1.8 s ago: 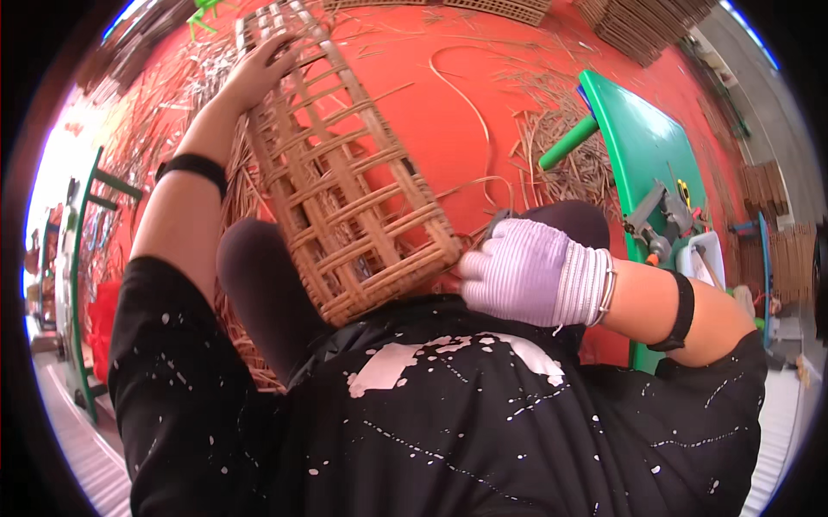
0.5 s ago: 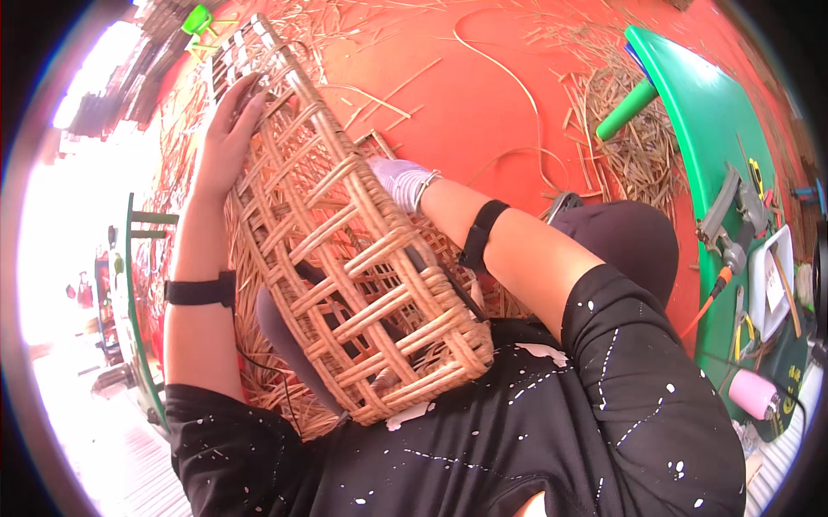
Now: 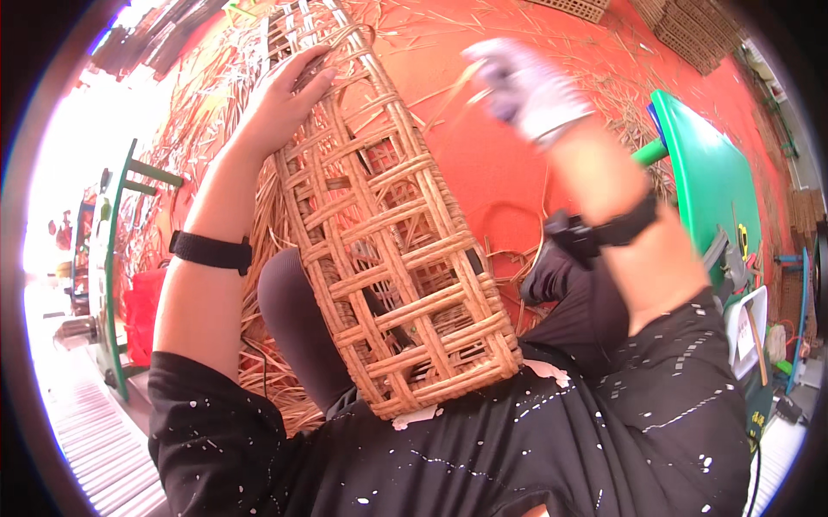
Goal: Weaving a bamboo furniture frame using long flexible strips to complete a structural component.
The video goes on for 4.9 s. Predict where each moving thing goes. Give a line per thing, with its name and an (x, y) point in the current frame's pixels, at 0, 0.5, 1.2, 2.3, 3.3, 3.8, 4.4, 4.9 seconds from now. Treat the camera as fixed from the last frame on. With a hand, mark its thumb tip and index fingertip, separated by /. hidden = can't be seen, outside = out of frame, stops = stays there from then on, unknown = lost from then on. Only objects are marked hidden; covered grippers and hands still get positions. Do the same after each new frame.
woven bamboo lattice frame: (382, 220) (390, 220) (387, 229) (385, 217) (384, 199) (394, 231) stops
long flexible bamboo strips: (446, 101) (401, 145) (357, 195) (519, 118) (514, 135) (634, 194) (467, 133) (562, 169)
left hand: (329, 74)/(326, 55) (335, 72)/(329, 51) (332, 71)/(327, 51) (331, 72)/(327, 50) (327, 60)/(322, 39) (501, 92)/(492, 100) (459, 35)/outside (585, 138)/(583, 143)

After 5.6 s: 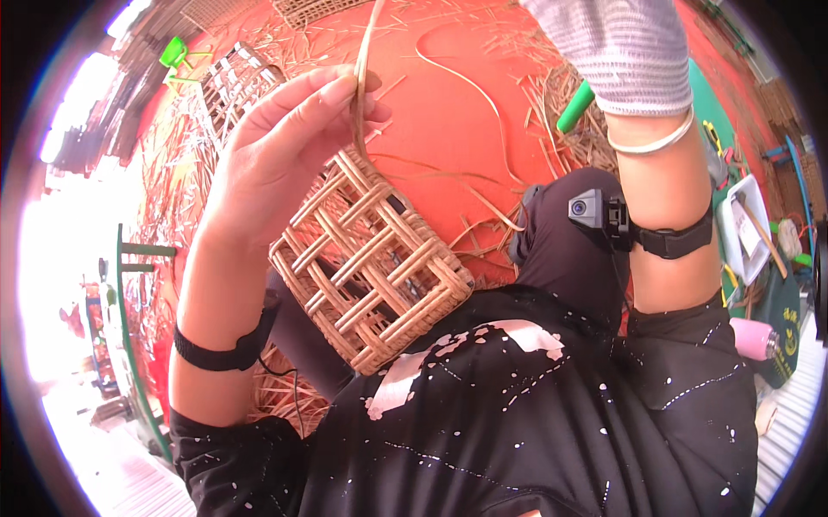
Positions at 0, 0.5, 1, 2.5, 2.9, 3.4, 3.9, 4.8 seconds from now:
woven bamboo lattice frame: (339, 233) (359, 212) (352, 223) (286, 236) (290, 235) (288, 240) (285, 244) (293, 240)
long flexible bamboo strips: (361, 110) (436, 92) (495, 85) (313, 180) (325, 176) (312, 192) (263, 238) (309, 223)
left hand: (324, 89)/(370, 81) (296, 188)/(295, 145) (245, 223)/(243, 183) (141, 251)/(143, 227) (143, 250)/(142, 225) unknown

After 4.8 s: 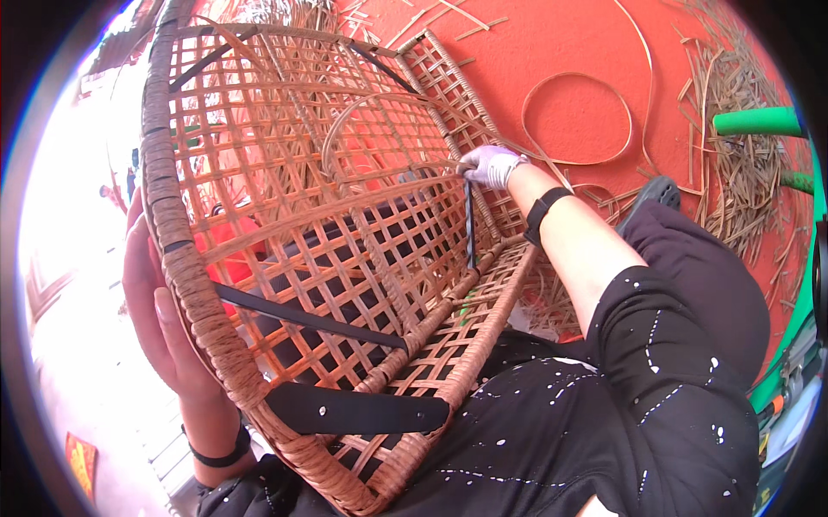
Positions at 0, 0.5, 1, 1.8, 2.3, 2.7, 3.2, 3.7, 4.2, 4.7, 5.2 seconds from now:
woven bamboo lattice frame: (334, 224) (339, 222) (335, 224) (349, 216) (351, 215) (348, 223) (408, 168) (517, 99) (486, 123) (502, 104) (607, 137)
long flexible bamboo strips: (356, 203) (365, 196) (360, 195) (339, 165) (339, 165) (339, 165) (339, 165) (339, 165) (339, 165) hidden hidden
right hand: (471, 173)/(471, 171) (531, 175)/(530, 163) (456, 175)/(459, 157) (523, 216)/(538, 193) (536, 199)/(551, 183) (547, 170)/(567, 163) (674, 111)/(682, 121) (761, 149)/(761, 166) (660, 215)/(668, 234) (552, 234)/(571, 255) (695, 330)/(696, 255)

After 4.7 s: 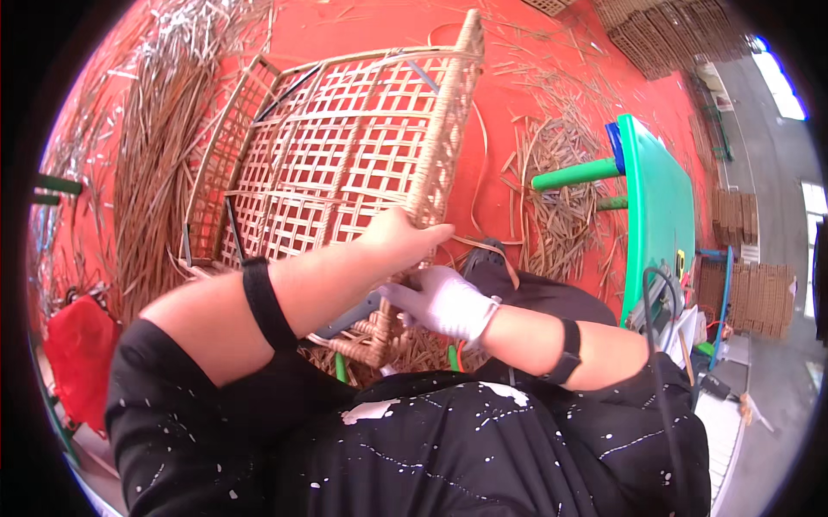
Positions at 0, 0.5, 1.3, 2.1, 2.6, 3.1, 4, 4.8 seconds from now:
woven bamboo lattice frame: (352, 181) (436, 213) (579, 295) (504, 277) (495, 262) (516, 254) (482, 236) (530, 265)
left hand: (439, 234)/(407, 233) (439, 174)/(415, 186) (539, 281)/(509, 303) (362, 259)/(356, 264) (403, 261)/(398, 261) (381, 247)/(380, 246) (430, 219)/(443, 239) (504, 309)/(500, 294)
right hand: (389, 285)/(404, 301) (511, 321)/(504, 278) (582, 393)/(583, 327) (579, 303)/(556, 278) (570, 291)/(546, 271) (607, 379)/(592, 364) (560, 268)/(550, 252) (573, 264)/(563, 238)

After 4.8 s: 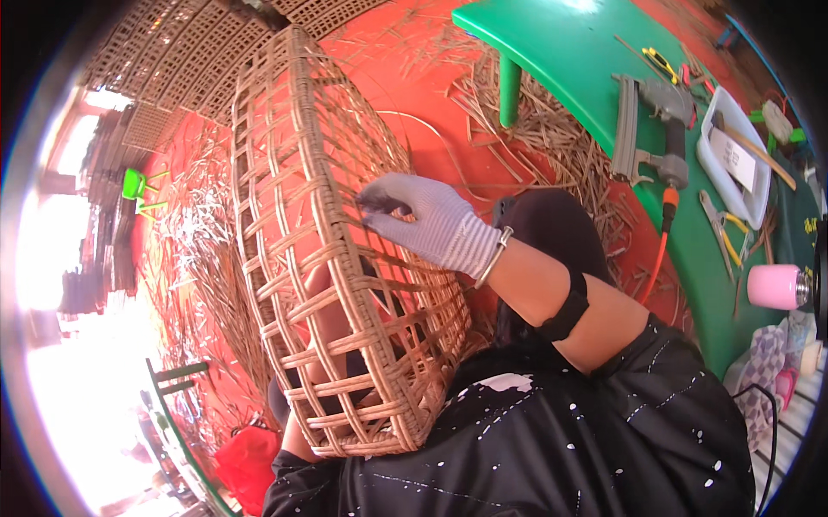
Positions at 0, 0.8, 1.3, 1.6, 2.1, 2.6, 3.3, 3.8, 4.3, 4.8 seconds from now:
woven bamboo lattice frame: (336, 252) (324, 251) (314, 248) (305, 246) (304, 243) (317, 244) (305, 253) (305, 258) (326, 256) (331, 256)
left hand: (342, 292)/(360, 279) (342, 264)/(347, 245) (304, 257)/(328, 233) (296, 260)/(322, 232) (300, 256)/(328, 232) (309, 242)/(338, 222) (306, 243)/(338, 222) (302, 244)/(337, 218) (302, 236)/(345, 206) (302, 231)/(344, 195)
right hand: (372, 219)/(370, 202) (361, 211)/(359, 194) (363, 208)/(358, 189) (357, 200)/(348, 190) (356, 203)/(349, 190) (367, 186)/(364, 174) (324, 204)/(325, 188) (310, 205)/(314, 194) (326, 197)/(334, 185) (316, 192)/(329, 176)

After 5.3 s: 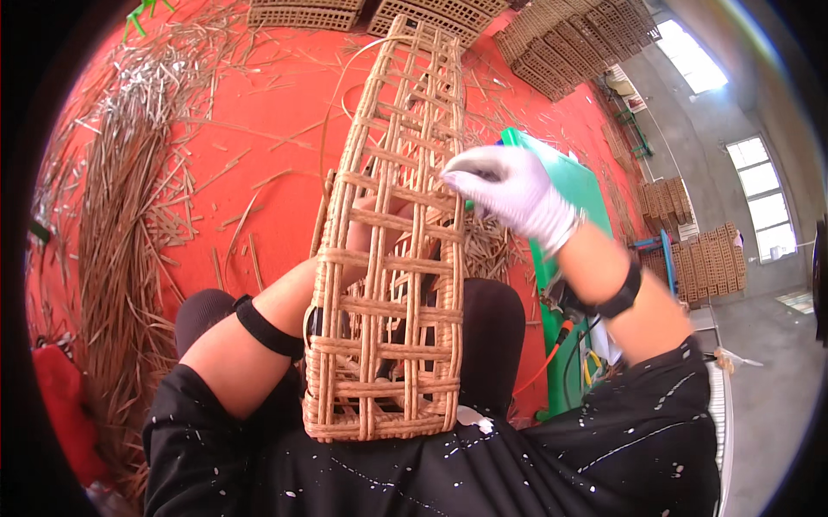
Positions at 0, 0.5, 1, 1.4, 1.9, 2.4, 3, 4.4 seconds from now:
woven bamboo lattice frame: (392, 226) (402, 218) (394, 217) (380, 209) (384, 208) (379, 210) (385, 212) (391, 215)
left hand: (389, 190)/(433, 199) (406, 209)/(421, 219) (404, 215)/(421, 221) (383, 207)/(401, 211) (373, 199)/(392, 203) (349, 202)/(373, 197) (390, 208)/(404, 213) (399, 204)/(412, 207)
right hand: (451, 182)/(448, 177) (482, 209)/(482, 199) (469, 206)/(473, 192) (437, 218)/(437, 203) (442, 209)/(442, 198) (447, 214)/(431, 206) (449, 213)/(439, 204) (471, 209)/(471, 194)

